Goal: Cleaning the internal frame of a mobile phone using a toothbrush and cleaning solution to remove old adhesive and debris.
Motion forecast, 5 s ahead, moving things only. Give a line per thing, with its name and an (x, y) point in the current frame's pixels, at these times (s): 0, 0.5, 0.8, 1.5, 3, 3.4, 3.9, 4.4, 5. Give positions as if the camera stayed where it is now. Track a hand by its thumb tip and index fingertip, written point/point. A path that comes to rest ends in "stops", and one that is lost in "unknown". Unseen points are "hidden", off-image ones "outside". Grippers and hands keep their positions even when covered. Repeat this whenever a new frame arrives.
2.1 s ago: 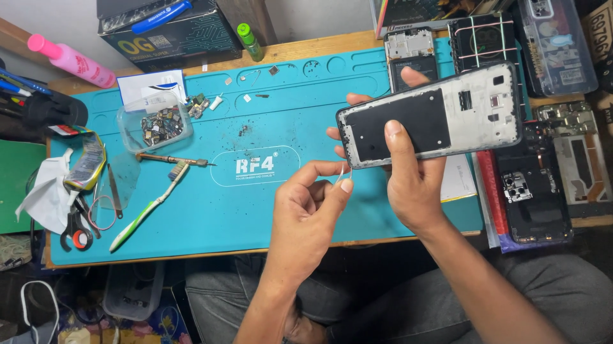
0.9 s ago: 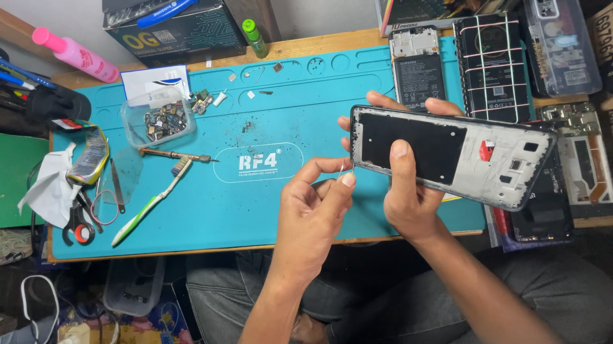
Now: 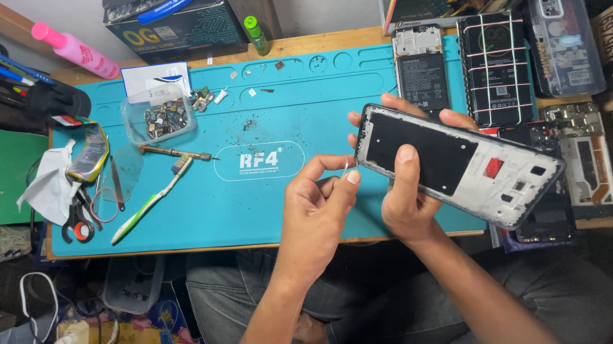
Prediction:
phone internal frame: (456, 162) (451, 169) (458, 173) (463, 167) (459, 159) (453, 160) (451, 155) (446, 152) (446, 147)
curved metal tweezers: (341, 178) (343, 174) (352, 175) (355, 176) (353, 180) (347, 179) (343, 178) (351, 188) (352, 189)
left hand: (358, 180)/(359, 165) (359, 175)/(360, 160) (365, 177)/(365, 159) (366, 177)/(368, 161) (366, 183)/(362, 171) (362, 182)/(361, 172) (350, 181)/(350, 181) (363, 192)/(363, 177) (363, 192)/(364, 179)
right hand: (400, 151)/(440, 110) (402, 155)/(442, 119) (405, 157)/(453, 125) (415, 155)/(462, 116) (410, 149)/(447, 107) (407, 149)/(443, 106) (411, 148)/(437, 105) (412, 141)/(429, 106) (415, 136)/(430, 104)

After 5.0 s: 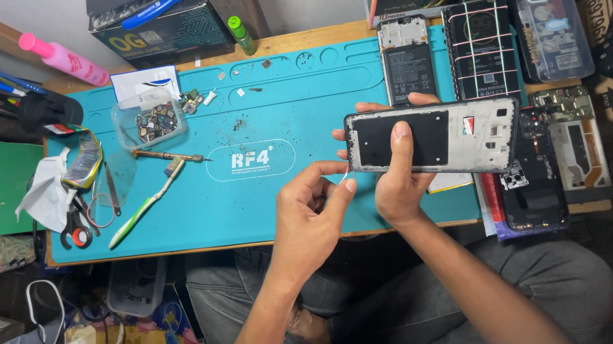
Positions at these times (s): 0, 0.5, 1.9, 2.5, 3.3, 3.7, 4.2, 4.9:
phone internal frame: (431, 138) (433, 136) (434, 145) (432, 142) (317, 169) (368, 174) (367, 174) (374, 178)
curved metal tweezers: (340, 183) (342, 185) (337, 182) (339, 180) (235, 136) (296, 132) (314, 141) (313, 149)
left hand: (351, 186)/(352, 173) (356, 186)/(355, 172) (352, 182)/(351, 170) (353, 184)/(351, 171) (260, 129)/(261, 126) (304, 128)/(318, 120) (321, 140)/(327, 127) (322, 148)/(328, 134)
right hand: (399, 128)/(413, 96) (401, 126)/(414, 94) (398, 132)/(414, 99) (397, 132)/(414, 98) (354, 132)/(335, 87) (343, 122)/(332, 122) (344, 133)/(340, 125) (350, 140)/(338, 119)

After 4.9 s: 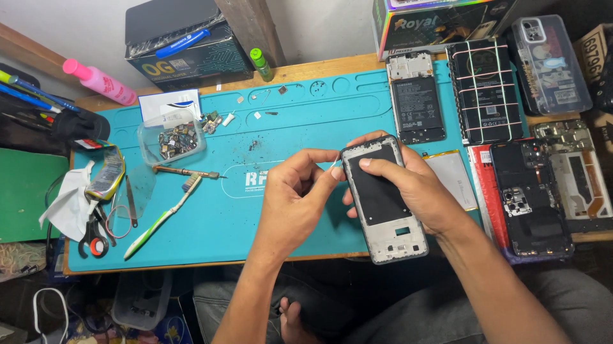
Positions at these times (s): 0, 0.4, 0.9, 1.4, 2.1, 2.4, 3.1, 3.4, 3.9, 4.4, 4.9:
phone internal frame: (383, 199) (385, 199) (383, 200) (380, 199) (383, 198) (379, 199) (383, 201) (392, 203) (396, 205) (396, 204) (391, 206)
curved metal tweezers: (328, 170) (328, 169) (327, 172) (327, 169) (329, 173) (325, 169) (324, 177) (319, 179) (318, 174) (316, 174) (317, 180)
left hand: (336, 169)/(342, 157) (336, 172)/(342, 161) (337, 173)/(340, 162) (339, 168)/(345, 159) (341, 172)/(345, 164) (341, 167)/(343, 161) (335, 169)/(336, 164) (337, 173)/(339, 170) (336, 173)/(341, 177) (336, 177)/(343, 174) (337, 174)/(339, 170)
right hand: (362, 163)/(351, 144) (363, 164)/(351, 146) (363, 164)/(350, 146) (357, 163)/(348, 143) (359, 164)/(349, 144) (354, 168)/(344, 147) (357, 170)/(345, 152) (362, 175)/(348, 160) (363, 176)/(348, 167) (366, 174)/(351, 161) (360, 174)/(347, 160)

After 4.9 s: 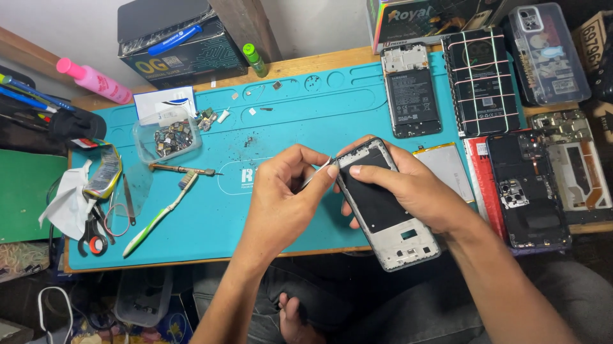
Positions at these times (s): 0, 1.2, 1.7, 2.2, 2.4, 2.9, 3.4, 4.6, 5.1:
phone internal frame: (387, 203) (385, 198) (382, 196) (386, 197) (380, 197) (383, 200) (390, 202) (364, 189) (353, 195)
curved metal tweezers: (312, 178) (315, 173) (318, 174) (313, 170) (319, 171) (317, 174) (315, 173) (275, 180) (281, 178)
left hand: (332, 171)/(334, 167) (334, 173)/(340, 153) (336, 171)/(340, 161) (333, 169)/(337, 173) (334, 171)/(340, 157) (331, 175)/(337, 164) (330, 172)/(334, 170) (293, 168)/(300, 156) (303, 168)/(307, 152)
right hand: (356, 171)/(343, 157) (364, 166)/(352, 150) (362, 165)/(351, 150) (361, 168)/(347, 154) (361, 165)/(354, 147) (387, 139)/(346, 154) (384, 136)/(348, 166) (386, 128)/(340, 129) (358, 131)/(322, 136)

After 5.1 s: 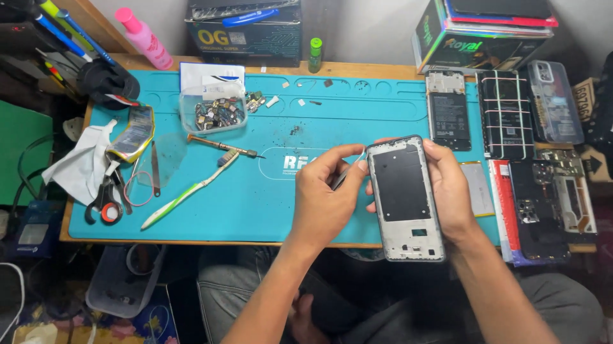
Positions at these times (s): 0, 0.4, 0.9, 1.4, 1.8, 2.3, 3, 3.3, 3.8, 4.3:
phone internal frame: (405, 199) (422, 202) (420, 201) (429, 192) (425, 197) (430, 195) (452, 191) (443, 190) (475, 187) (522, 160)
curved metal tweezers: (345, 172) (351, 172) (366, 169) (286, 187) (225, 200) stops
green and white toothbrush: (191, 192) (191, 192) (191, 192) (191, 192) (200, 187) (367, 179) (385, 175) (410, 195) (301, 175) (233, 162)
left hand: (358, 166)/(364, 152) (366, 168)/(371, 165) (376, 165)/(379, 156) (292, 193)/(294, 180) (199, 196)/(191, 180) (343, 199)/(350, 174) (364, 202)/(376, 176) (379, 215)/(387, 193) (295, 198)/(296, 172) (231, 185)/(230, 155)
right hand: (425, 139)/(377, 139) (423, 136)/(380, 151) (434, 140)/(385, 145) (456, 140)/(403, 138) (449, 142)/(398, 141) (460, 143)/(407, 142) (492, 138)/(429, 138) (481, 137)/(421, 134) (521, 130)/(454, 124) (589, 123)/(514, 107)

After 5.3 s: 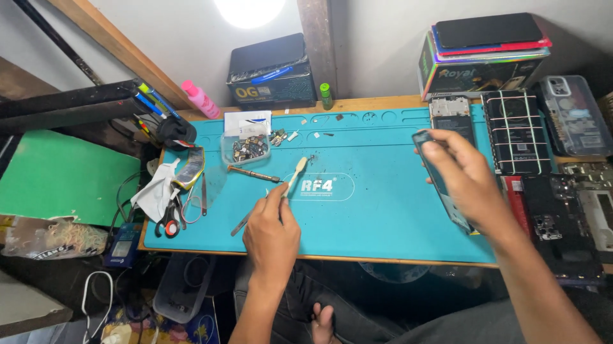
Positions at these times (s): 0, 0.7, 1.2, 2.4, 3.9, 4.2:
phone internal frame: (443, 183) (378, 131) (394, 131) stops
green and white toothbrush: (288, 188) (272, 191) (293, 207) (297, 233) (293, 176) (290, 165)
blue-patterned white bowl of debris: (395, 273) (395, 273) (395, 273) (383, 278) (391, 290) (391, 288)
left hand: (282, 204)/(285, 185) (273, 209)/(276, 185) (289, 223)/(294, 198) (289, 247)/(293, 224) (288, 185)/(295, 168) (286, 175)/(294, 159)
right hand: (428, 145)/(422, 134) (366, 143)/(373, 116) (430, 275)/(423, 269) (412, 313)/(410, 299) (426, 325)/(437, 290) (427, 324)/(439, 289)

